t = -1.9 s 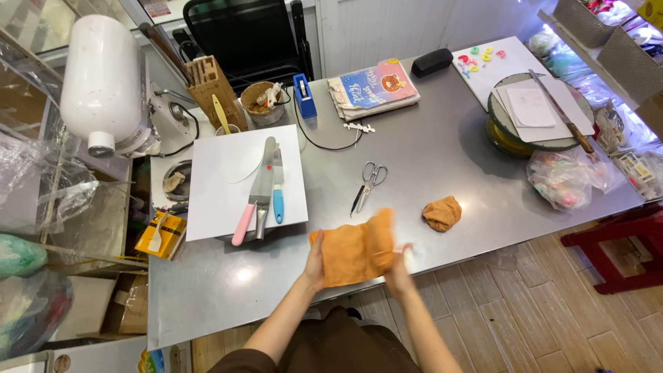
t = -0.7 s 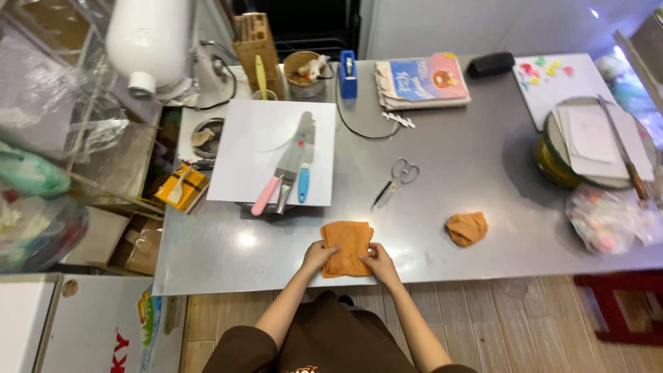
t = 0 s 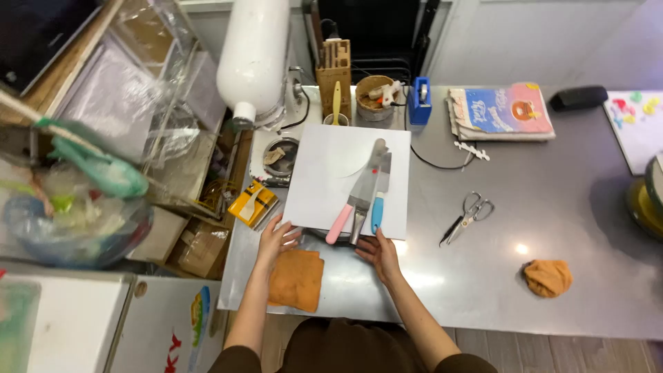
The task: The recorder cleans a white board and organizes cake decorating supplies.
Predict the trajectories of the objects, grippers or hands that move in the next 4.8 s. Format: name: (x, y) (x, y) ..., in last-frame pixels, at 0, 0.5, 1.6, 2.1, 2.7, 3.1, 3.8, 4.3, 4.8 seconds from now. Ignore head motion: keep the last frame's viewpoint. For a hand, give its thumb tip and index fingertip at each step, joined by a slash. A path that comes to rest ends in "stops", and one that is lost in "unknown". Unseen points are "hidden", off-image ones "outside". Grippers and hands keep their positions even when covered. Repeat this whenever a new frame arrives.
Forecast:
folded orange cloth: (296, 280) (296, 280) (289, 264) (283, 267) (237, 268) (229, 263) (236, 260) stops
small crumpled orange rag: (547, 278) (547, 278) (547, 278) (547, 278) (464, 266) (289, 194) (267, 194) (260, 200) (218, 179)
square white cake board: (348, 180) (379, 172) (411, 154) stops
round cake turntable: (340, 237) (359, 227) (390, 209) stops
metal scissors: (469, 216) (469, 216) (465, 234) (472, 258) (463, 243) stops
small yellow box: (253, 204) (253, 204) (253, 204) (253, 204) (253, 204) (253, 204) (253, 204) (231, 177) (165, 261)
left hand: (286, 227)/(281, 217) (320, 209)/(317, 203) (322, 246)/(319, 242) (355, 248)/(341, 228) (261, 274)/(245, 250) (254, 265)/(234, 242) (236, 196)/(207, 173) (225, 192)/(197, 165) (163, 262)/(121, 251)
right hand: (379, 228)/(367, 229) (409, 221)/(400, 224) (484, 241)/(475, 229) (475, 274)/(486, 258) (455, 267)/(457, 255) (287, 206)/(298, 189) (281, 202)/(270, 191) (278, 211)/(264, 203) (233, 191)/(225, 183)

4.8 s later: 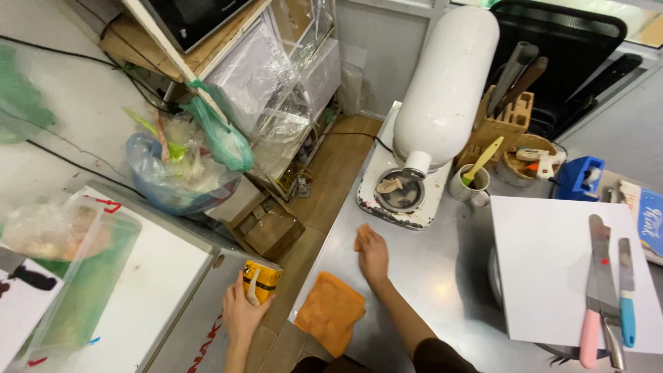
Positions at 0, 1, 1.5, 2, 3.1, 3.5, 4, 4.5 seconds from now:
folded orange cloth: (330, 313) (330, 313) (330, 313) (330, 313) (330, 313) (330, 313) (330, 313) (346, 323)
small crumpled orange rag: (362, 237) (449, 243) (450, 222) (460, 223) (346, 236) (405, 283) outside (405, 288)
small yellow box: (260, 282) (300, 273) (293, 294) (306, 296) (320, 311) (335, 291) (397, 264) (388, 267)
left hand: (272, 297)/(238, 271) (312, 296)/(286, 259) (306, 317)/(278, 279) (316, 319)/(292, 281) (331, 335)/(299, 291) (338, 314)/(317, 271) (390, 287)/(388, 246) (346, 327)/(328, 298)
right hand: (364, 248)/(360, 238) (453, 248)/(447, 247) (457, 229)/(455, 223) (454, 234)/(458, 226) (348, 245)/(346, 246) (411, 294)/(403, 287) outside (411, 305)/(403, 288)

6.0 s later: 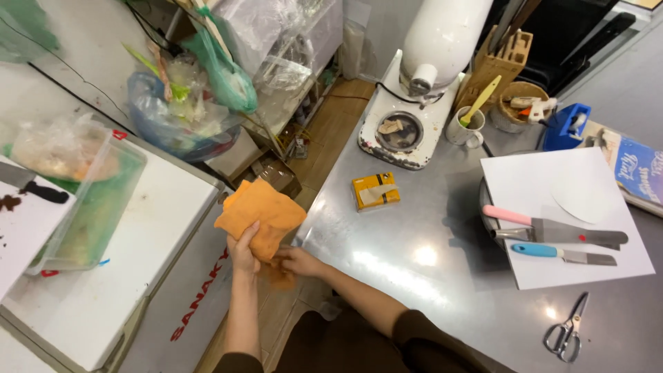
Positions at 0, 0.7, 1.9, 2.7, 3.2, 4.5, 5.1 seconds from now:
folded orange cloth: (260, 216) (341, 255) (355, 222) (385, 235) stops
small crumpled orange rag: (280, 275) (405, 138) (415, 156) stops
square white cake board: (565, 218) (565, 218) (565, 218) (587, 252) (594, 239) (547, 289) (547, 289)
round cake turntable: (491, 223) (491, 223) (491, 223) (568, 271) (597, 300) (519, 355) (519, 355)
metal scissors: (569, 329) (569, 329) (569, 329) (569, 329) (569, 329) outside outside
black tweezers: (520, 303) (520, 303) (520, 303) (520, 303) (520, 303) outside outside
small yellow box: (375, 191) (375, 191) (447, 186) (486, 186) stops
left hand: (254, 225)/(247, 212) (335, 253)/(331, 229) (366, 256)/(367, 226) (489, 259)/(482, 253) (493, 269)/(487, 251) (444, 372)/outside outside
right hand: (286, 263)/(271, 255) (398, 164)/(396, 161) (433, 200)/(460, 178) (515, 348)/(512, 340) (549, 296)/(554, 299) outside outside

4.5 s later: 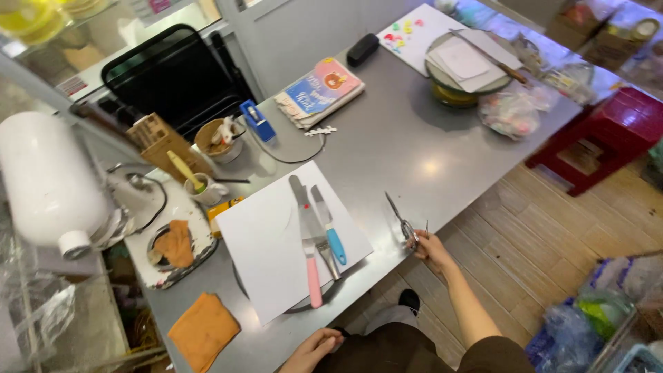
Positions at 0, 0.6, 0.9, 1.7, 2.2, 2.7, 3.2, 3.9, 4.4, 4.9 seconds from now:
metal scissors: (405, 225) (549, 283) (658, 337) outside hidden hidden hidden hidden hidden hidden
black tweezers: (426, 232) (569, 329) outside hidden hidden hidden hidden hidden hidden hidden
left hand: (332, 337)/(340, 336) (557, 265)/(559, 268) (639, 261)/(643, 275) (628, 194)/(624, 218) (618, 199)/(615, 220) (616, 196)/(613, 217) (606, 188)/(610, 201) (458, 204)/(464, 204) (320, 272)/(327, 265) (288, 243)/(297, 238)
right hand: (414, 238)/(411, 237) (603, 321)/(571, 307) outside outside outside outside (648, 229)/(644, 227) (505, 196)/(498, 196) (381, 233)/(375, 223) (435, 194)/(453, 182)

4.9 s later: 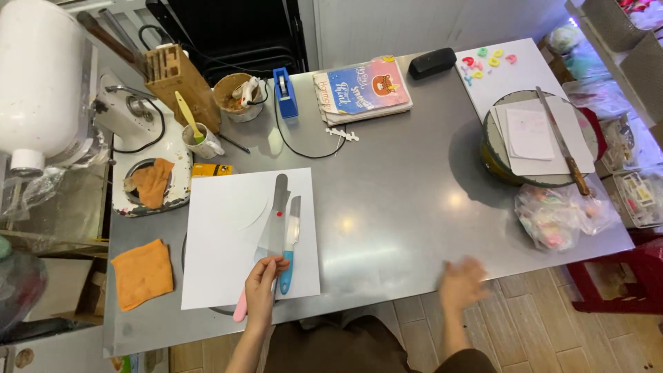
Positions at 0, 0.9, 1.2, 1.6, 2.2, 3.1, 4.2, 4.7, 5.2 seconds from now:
square white cake board: (251, 238) (251, 238) (251, 238) (251, 238) (251, 238) (251, 238) (225, 248) (219, 239) (211, 244)
pink-handled spatula: (266, 247) (266, 247) (266, 247) (266, 247) (266, 247) (266, 247) (257, 255) (250, 250) (250, 250)
long wooden-handled knife: (562, 141) (562, 141) (562, 141) (562, 141) (540, 143) (278, 243) (316, 220) (288, 219) (284, 218)
left hand: (270, 262)/(282, 258) (326, 225)/(335, 225) (358, 224)/(367, 227) (471, 283)/(489, 258) (382, 266)/(379, 252) (275, 284)/(247, 267) (241, 250)/(249, 233) (202, 217)/(187, 204) (225, 229)/(194, 208)
right hand: (448, 265)/(473, 263) (475, 233)/(502, 230) (588, 366)/(590, 372) (496, 242)/(460, 219) (558, 183)/(569, 162) (289, 294)/(281, 267) (312, 274)/(314, 255) (282, 262)/(288, 241) (276, 255)/(284, 230)

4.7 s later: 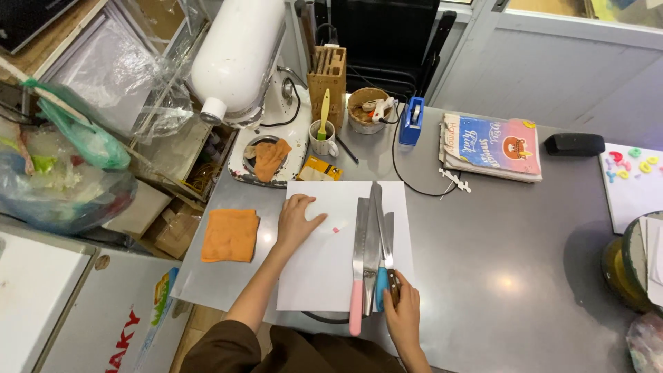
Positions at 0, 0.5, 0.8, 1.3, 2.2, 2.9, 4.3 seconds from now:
pink-handled spatula: (358, 266) (358, 266) (353, 270) (373, 284) (378, 280) (374, 274) (158, 332)
blue-handled spatula: (384, 264) (384, 264) (384, 264) (383, 279) (390, 296) hidden hidden
steel-handled cake spatula: (370, 271) (370, 271) (370, 271) (380, 298) (395, 289) hidden hidden
long wooden-handled knife: (385, 247) (382, 244) (402, 262) (392, 258) (420, 257) (532, 276) (168, 240)
left hand: (324, 215)/(316, 198) (336, 234)/(314, 202) (364, 272)/(340, 250) (377, 284)/(371, 275) (387, 285)/(382, 267) (380, 274)/(381, 268) (171, 336)/(157, 322)
right hand: (385, 292)/(397, 274) (383, 283)/(397, 261) (384, 296)/(396, 275) (380, 298)/(398, 279) (398, 293)/(414, 275) (516, 311)/(539, 296) (209, 270)/(202, 261)

